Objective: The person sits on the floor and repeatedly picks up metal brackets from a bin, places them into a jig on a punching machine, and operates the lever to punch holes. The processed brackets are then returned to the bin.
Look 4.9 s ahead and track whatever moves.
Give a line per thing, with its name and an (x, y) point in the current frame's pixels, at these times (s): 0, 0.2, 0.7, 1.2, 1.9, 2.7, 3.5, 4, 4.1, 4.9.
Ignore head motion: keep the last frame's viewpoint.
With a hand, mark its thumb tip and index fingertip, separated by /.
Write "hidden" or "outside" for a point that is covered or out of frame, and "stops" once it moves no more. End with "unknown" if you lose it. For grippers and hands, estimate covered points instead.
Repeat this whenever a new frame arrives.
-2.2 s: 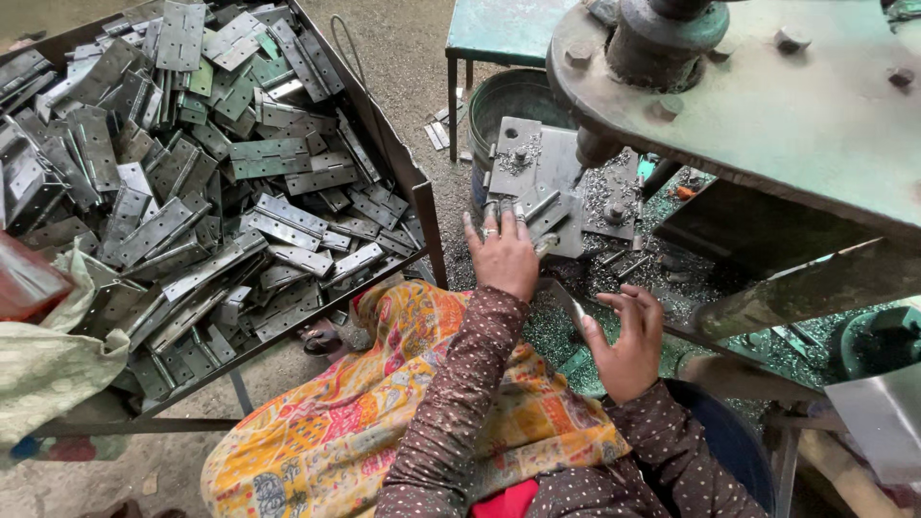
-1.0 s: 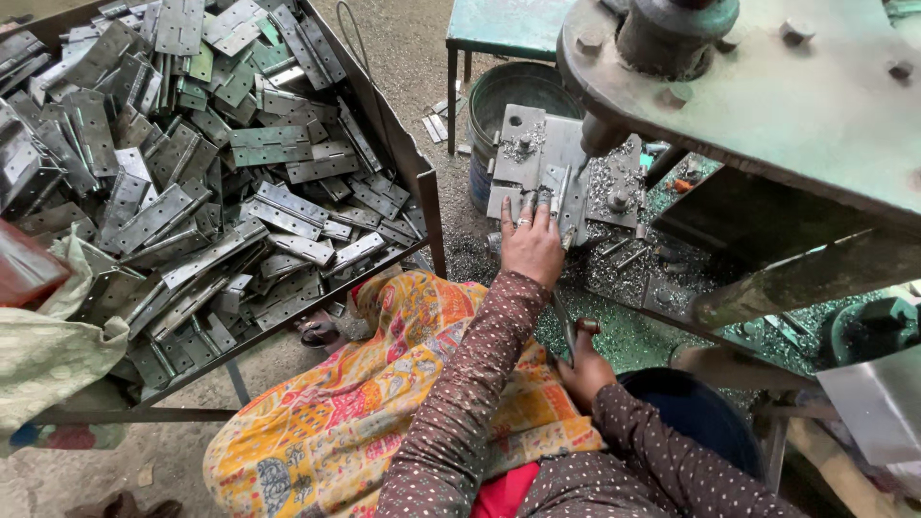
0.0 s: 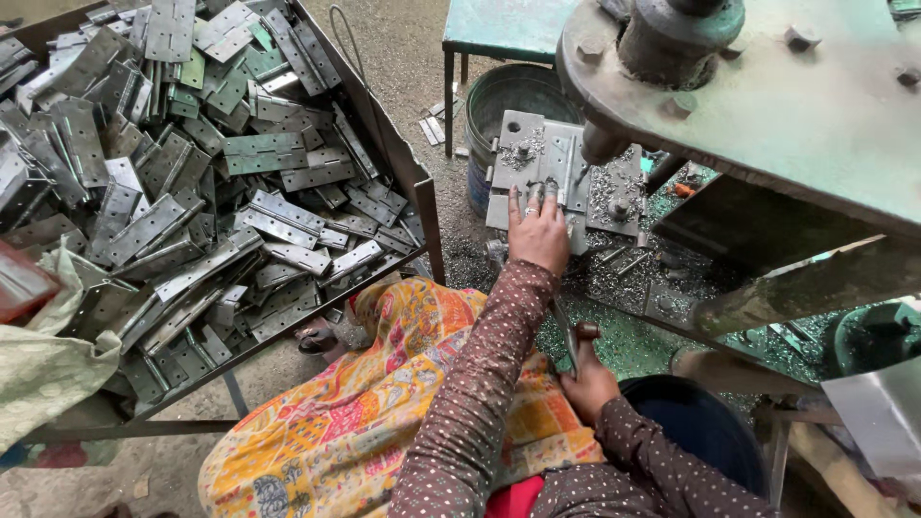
metal machine lever: (567, 334) (570, 325) (563, 331) (581, 307) (592, 311) (586, 321) (568, 340) (570, 335) (567, 329) (580, 309)
steel hinge bracket: (564, 176) (565, 171) (553, 160) (566, 149) (566, 149) (566, 149) (566, 149) hidden hidden hidden
steel hinge bracket: (279, 219) (279, 219) (279, 219) (279, 219) (310, 201) (560, 225) (560, 194) (565, 166) (566, 169) (559, 211)
left hand: (557, 220)/(554, 215) (556, 225)/(554, 221) (556, 221)/(555, 218) (350, 225)/(329, 210) (313, 208)/(304, 198) (553, 256)/(550, 242) (555, 229)/(550, 221) (557, 216)/(555, 212) (556, 220)/(555, 216) (563, 251)/(554, 243)
right hand: (559, 363)/(583, 338) (561, 358)/(587, 331) (564, 377)/(583, 349) (601, 330)/(609, 307) (605, 330)/(609, 314) (582, 334)/(595, 312) (563, 372)/(585, 340) (561, 371)/(584, 339) (564, 370)/(586, 344) (587, 319)/(605, 290)

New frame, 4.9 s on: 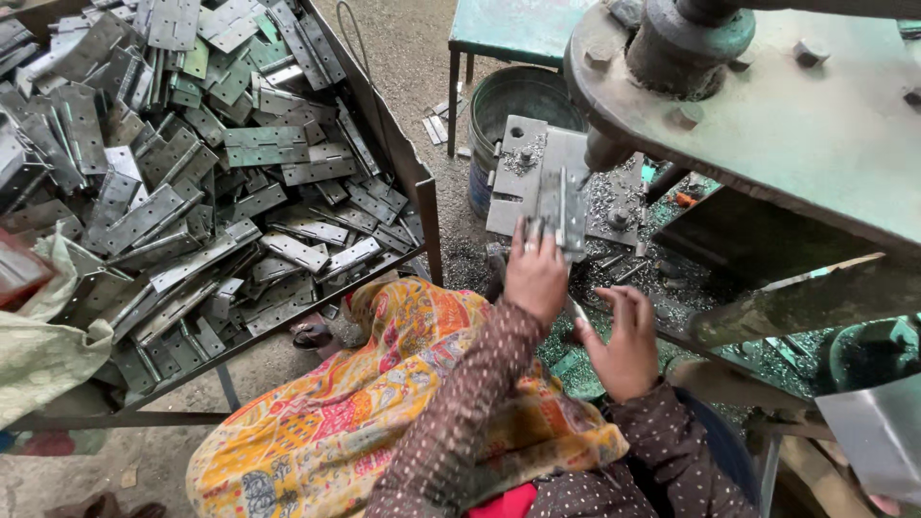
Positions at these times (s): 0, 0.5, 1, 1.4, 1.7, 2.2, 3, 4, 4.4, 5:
metal machine lever: (577, 312) (579, 321) (578, 317) (567, 342) (574, 329) (571, 334) (571, 327) (577, 312) (566, 341) (581, 334)
steel hinge bracket: (558, 213) (577, 212) (542, 227) (563, 217) (567, 212) (567, 201) (567, 162) (563, 160) (568, 161) (570, 175)
left hand: (562, 253)/(552, 245) (577, 236)/(571, 232) (551, 259)/(534, 235) (559, 250)/(552, 225) (554, 241)/(553, 226) (552, 238)/(550, 229) (559, 210)/(555, 204) (566, 210)/(558, 203) (559, 206)/(557, 209) (553, 233)/(547, 219)
right hand: (584, 323)/(603, 294) (595, 322)/(618, 298) (594, 323)/(614, 297) (563, 364)/(584, 335) (562, 366)/(592, 339) (559, 366)/(589, 346) (562, 360)/(593, 348) (565, 351)/(597, 332) (557, 371)/(581, 349) (567, 371)/(593, 356)

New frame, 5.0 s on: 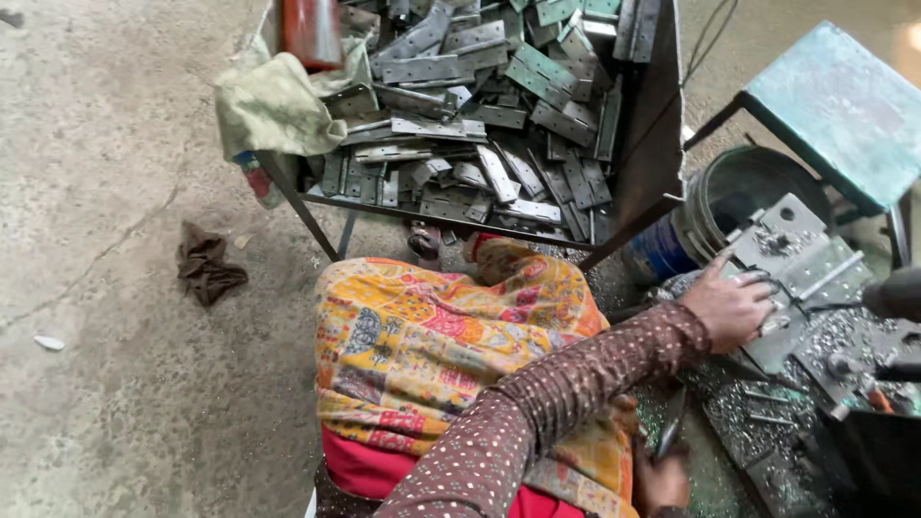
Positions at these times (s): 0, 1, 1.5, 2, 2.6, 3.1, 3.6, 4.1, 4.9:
metal machine lever: (672, 420) (699, 408) (717, 401) (720, 392) (726, 367) (738, 382) (721, 390) (697, 392) (662, 400)
steel hinge bracket: (820, 281) (824, 256) (824, 256) (824, 256) (824, 256) (824, 256) (824, 256) (824, 256) hidden
steel hinge bracket: (497, 174) (494, 168) (493, 176) (495, 172) (525, 184) (754, 264) (769, 291) (786, 285) (800, 265)
left hand: (757, 318)/(755, 302) (506, 185)/(498, 176) (486, 183)/(480, 172) (513, 194)/(481, 163) (515, 191)/(495, 172) (709, 289)/(721, 252) (735, 319)/(738, 301) (752, 308)/(745, 303) (757, 300)/(756, 297)

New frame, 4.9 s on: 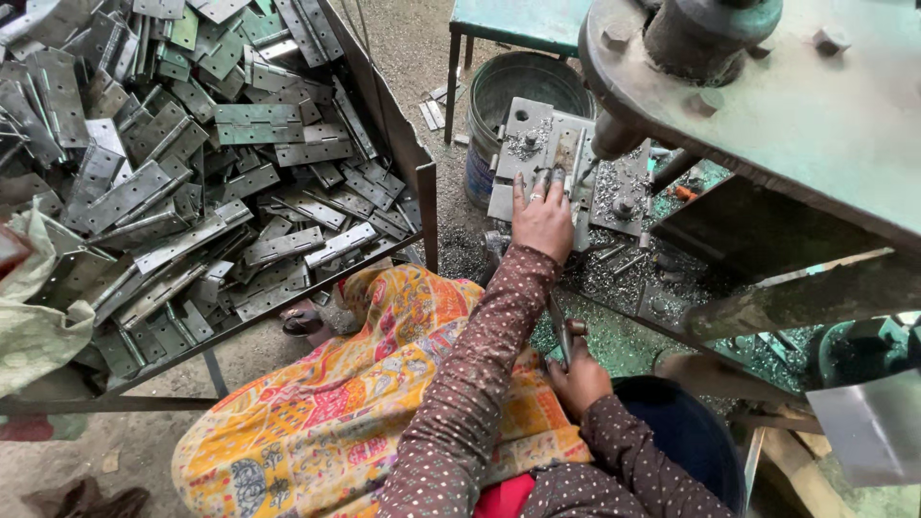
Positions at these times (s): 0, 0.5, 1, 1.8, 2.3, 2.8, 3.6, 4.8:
metal machine lever: (560, 328) (561, 323) (582, 308) (579, 305) (577, 322) (576, 308) (560, 328) (561, 323)
steel hinge bracket: (571, 161) (577, 142) (570, 225) (554, 198) (570, 200) (571, 200) (569, 208) (566, 186)
left hand: (564, 208)/(563, 204) (563, 186)/(561, 187) (559, 259)/(557, 241) (549, 212)/(535, 188) (563, 222)/(555, 210) (560, 224)/(555, 219) (554, 232)/(550, 229) (553, 230)/(550, 223)
right hand: (550, 366)/(576, 340) (551, 362)/(575, 333) (583, 313)/(623, 274) (585, 314)/(606, 289) (571, 347)/(596, 310) (556, 343)/(586, 325) (550, 364)/(571, 333) (551, 355)/(577, 330)

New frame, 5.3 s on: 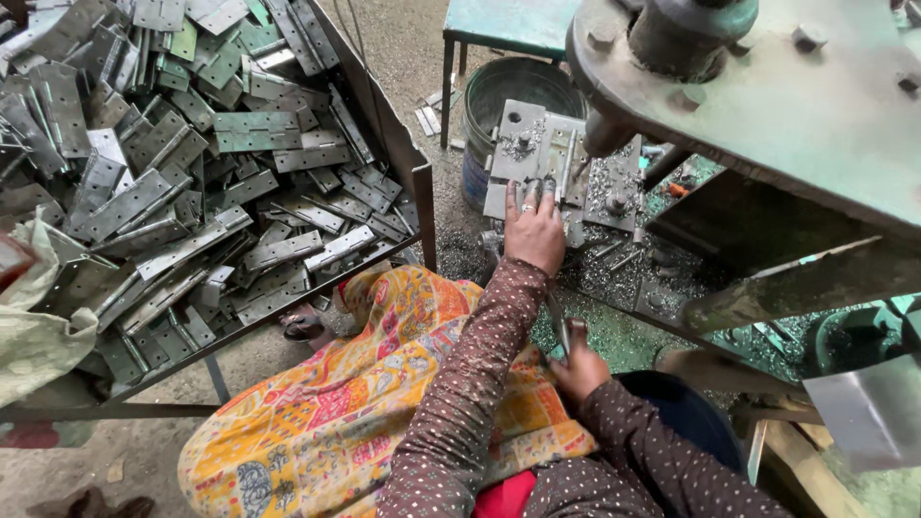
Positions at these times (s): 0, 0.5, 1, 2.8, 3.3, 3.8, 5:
metal machine lever: (558, 321) (568, 319) (597, 277) hidden hidden (570, 276) (568, 297)
steel hinge bracket: (564, 164) (568, 140) (554, 136) stops
steel hinge bracket: (282, 250) (282, 250) (282, 250) (259, 238) (253, 241) (284, 262) (538, 199)
left hand: (552, 217)/(550, 217) (565, 191)/(560, 190) (433, 271)/(417, 256) (297, 232)/(297, 227) (288, 241)/(287, 232) (327, 255)/(323, 252) (540, 224)/(537, 214)
right hand: (551, 362)/(577, 332) (556, 354)/(578, 333) (606, 301)/(620, 276) unknown

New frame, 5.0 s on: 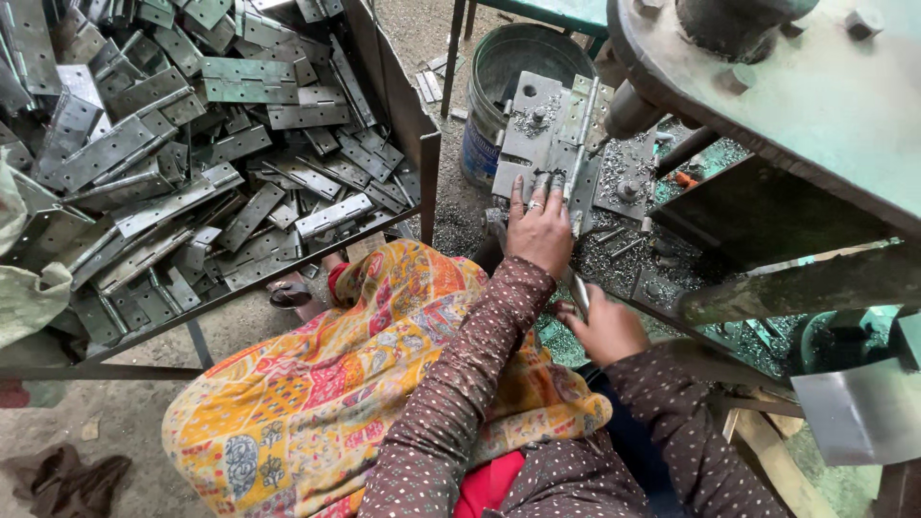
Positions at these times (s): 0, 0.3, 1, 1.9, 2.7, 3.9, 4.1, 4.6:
metal machine lever: (578, 292) (563, 310) (580, 289) (559, 305) (584, 302) (559, 308) (577, 286) (573, 303)
steel hinge bracket: (568, 187) (571, 180) (579, 149) (586, 117) (613, 181) (577, 178) (585, 165) (580, 163)
left hand: (561, 214)/(558, 202) (560, 210)/(557, 199) (569, 192)/(567, 182) (569, 165)/(565, 165) (603, 204)/(596, 201) (560, 215)/(556, 207) (564, 199)/(561, 193) (560, 203)/(559, 194)
right hand: (561, 318)/(588, 295) (552, 338)/(580, 316) (558, 325)/(592, 313) (548, 343)/(573, 326) (599, 300)/(626, 279) (544, 346)/(575, 316) (559, 322)/(589, 305) (556, 333)/(587, 319)

